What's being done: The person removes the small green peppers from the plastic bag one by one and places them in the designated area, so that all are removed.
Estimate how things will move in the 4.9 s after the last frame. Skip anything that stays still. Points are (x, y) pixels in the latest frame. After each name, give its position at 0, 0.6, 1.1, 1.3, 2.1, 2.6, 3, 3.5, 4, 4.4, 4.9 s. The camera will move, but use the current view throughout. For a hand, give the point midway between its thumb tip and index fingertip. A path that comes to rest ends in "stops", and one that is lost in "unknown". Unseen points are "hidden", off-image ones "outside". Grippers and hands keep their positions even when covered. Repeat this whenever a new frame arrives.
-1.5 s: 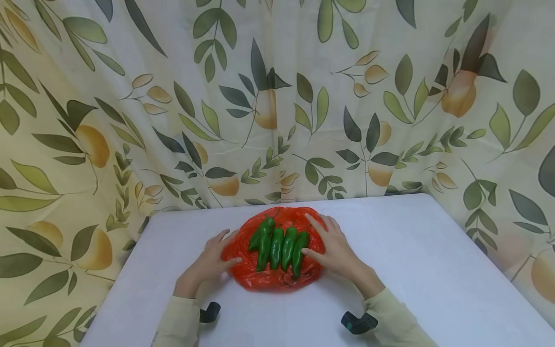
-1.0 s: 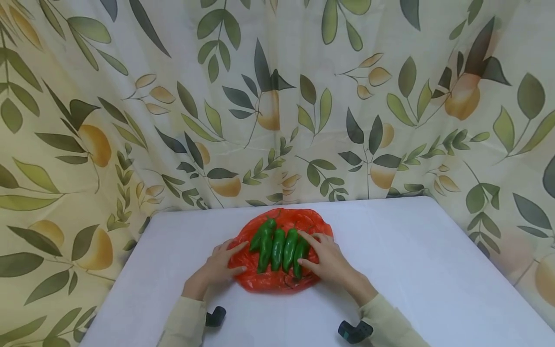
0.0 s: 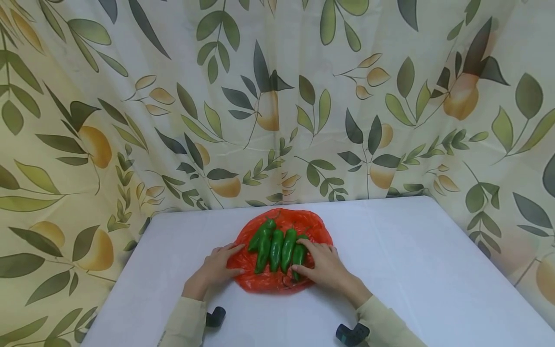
small green pepper: (298, 255) (298, 257) (300, 253) (301, 249) (309, 238) (313, 236) (318, 226) (329, 223) (343, 220) (350, 219) (357, 217)
right hand: (304, 254) (305, 252) (307, 245) (309, 243) (314, 233) (315, 231) (322, 223) (329, 217) (348, 208) (351, 211) (362, 210)

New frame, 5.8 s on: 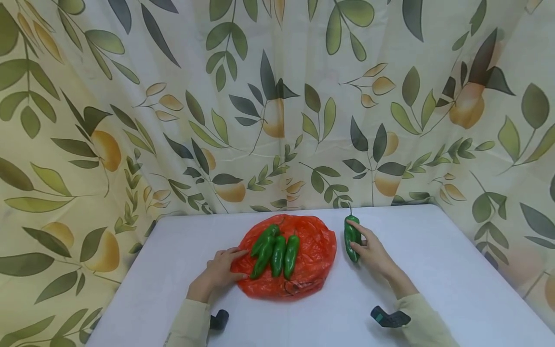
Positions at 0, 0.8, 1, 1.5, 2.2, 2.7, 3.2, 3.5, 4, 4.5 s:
right hand: (359, 232) (359, 236) (358, 237) (357, 239) (359, 237) (363, 229) (350, 228) (334, 236) (306, 242) (299, 252)

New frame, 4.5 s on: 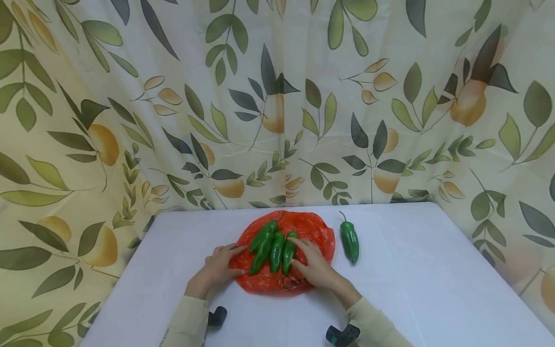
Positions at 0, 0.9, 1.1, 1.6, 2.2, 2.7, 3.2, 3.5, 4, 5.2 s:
small green pepper: (289, 251) (289, 250) (291, 249) (297, 247) (307, 233) (317, 234) (323, 222) (325, 219) (322, 225) (361, 226)
right hand: (298, 249) (294, 257) (295, 257) (302, 252) (318, 235) (325, 237) (330, 224) (330, 220) (332, 219) (364, 222)

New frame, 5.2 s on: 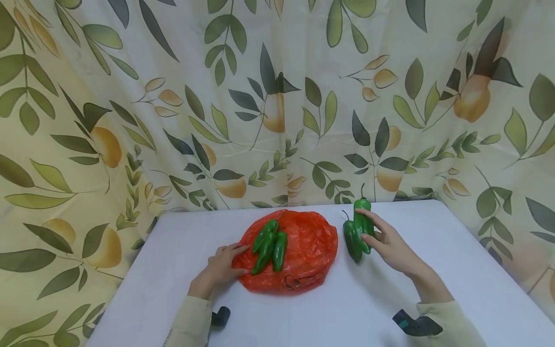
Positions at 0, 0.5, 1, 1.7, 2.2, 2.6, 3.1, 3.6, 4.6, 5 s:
small green pepper: (363, 225) (375, 228) (375, 235) (373, 241) stops
right hand: (367, 221) (378, 218) (380, 228) (377, 235) (375, 236) (376, 236) (379, 232) (375, 225) (298, 250) (287, 253)

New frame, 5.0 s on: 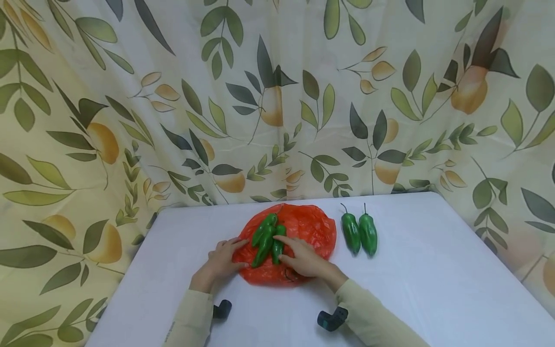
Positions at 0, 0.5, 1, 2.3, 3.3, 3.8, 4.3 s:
small green pepper: (277, 245) (281, 245) (282, 244) (299, 238) (346, 227) (366, 224) (382, 226)
right hand: (286, 247) (286, 248) (287, 249) (302, 241) (354, 221) (372, 214) (382, 217)

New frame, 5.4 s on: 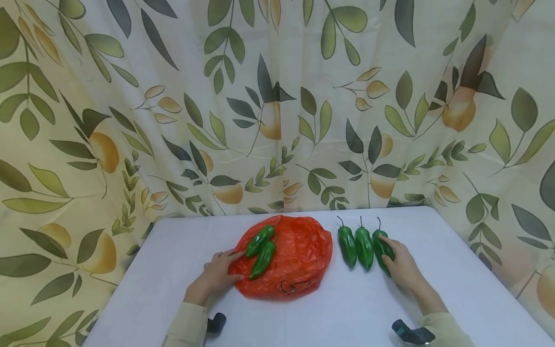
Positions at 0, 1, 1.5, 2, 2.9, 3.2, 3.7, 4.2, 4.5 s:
small green pepper: (264, 259) (264, 259) (264, 259) (264, 259) (264, 259) (260, 262) (261, 262) (269, 254) (284, 254)
right hand: (390, 245) (390, 237) (376, 228) (321, 243) (275, 253) (273, 252) (270, 252) (274, 245) (287, 243)

